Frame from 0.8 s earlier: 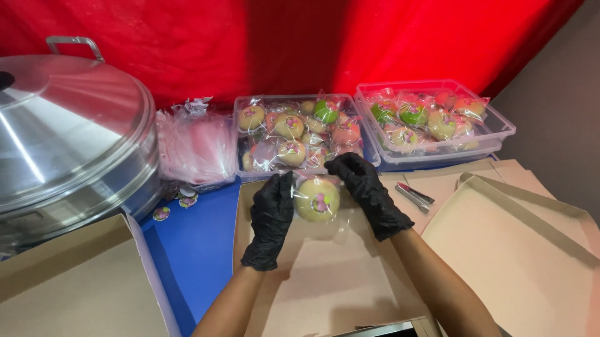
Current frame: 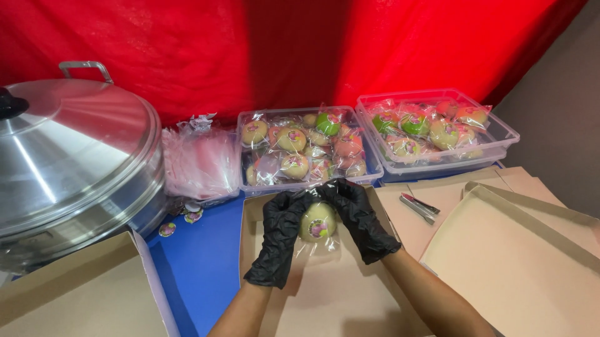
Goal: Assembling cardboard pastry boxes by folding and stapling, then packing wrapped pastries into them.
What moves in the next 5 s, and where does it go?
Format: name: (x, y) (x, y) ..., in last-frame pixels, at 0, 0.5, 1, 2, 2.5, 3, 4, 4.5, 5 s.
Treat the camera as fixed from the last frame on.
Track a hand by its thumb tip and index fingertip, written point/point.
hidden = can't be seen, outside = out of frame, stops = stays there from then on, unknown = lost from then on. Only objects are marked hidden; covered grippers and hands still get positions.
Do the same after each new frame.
wrapped pale bun with sticker: (317, 223) (318, 221) (320, 221) (322, 200) (292, 240) (282, 241) (260, 242) (259, 243) (265, 245)
wrapped pale bun with sticker: (294, 166) (294, 166) (294, 166) (294, 166) (294, 166) (294, 166) (291, 167) (296, 163) (322, 185)
left hand: (316, 196)/(305, 196) (321, 197)/(312, 191) (323, 192)/(312, 192) (321, 221)/(302, 185) (280, 199)/(267, 176) (288, 221)/(288, 201) (297, 212)/(295, 197) (294, 205)/(293, 192) (293, 185)/(293, 178)
right hand: (323, 188)/(319, 186) (319, 192)/(322, 186) (321, 189)/(325, 183) (329, 178)/(331, 178) (262, 239)/(283, 213) (268, 234)/(271, 216) (290, 185)/(289, 159) (298, 175)/(295, 148) (335, 182)/(334, 177)

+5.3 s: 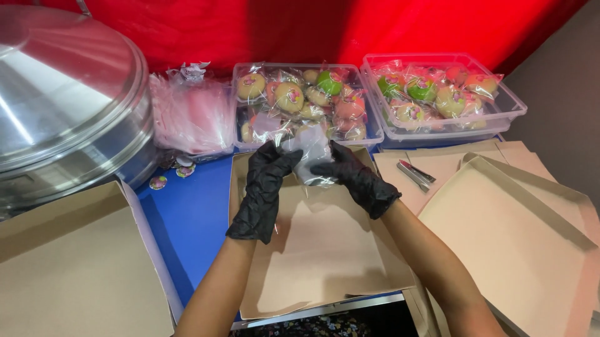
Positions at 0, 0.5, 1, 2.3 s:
wrapped pale bun with sticker: (310, 153) (303, 150) (301, 155) (297, 151)
left hand: (303, 153)/(292, 147) (283, 149)/(274, 147) (273, 140)/(266, 145) (307, 154)/(300, 148)
right hand: (315, 156)/(317, 138) (323, 151)/(329, 143) (327, 143)/(332, 141) (304, 181)/(306, 160)

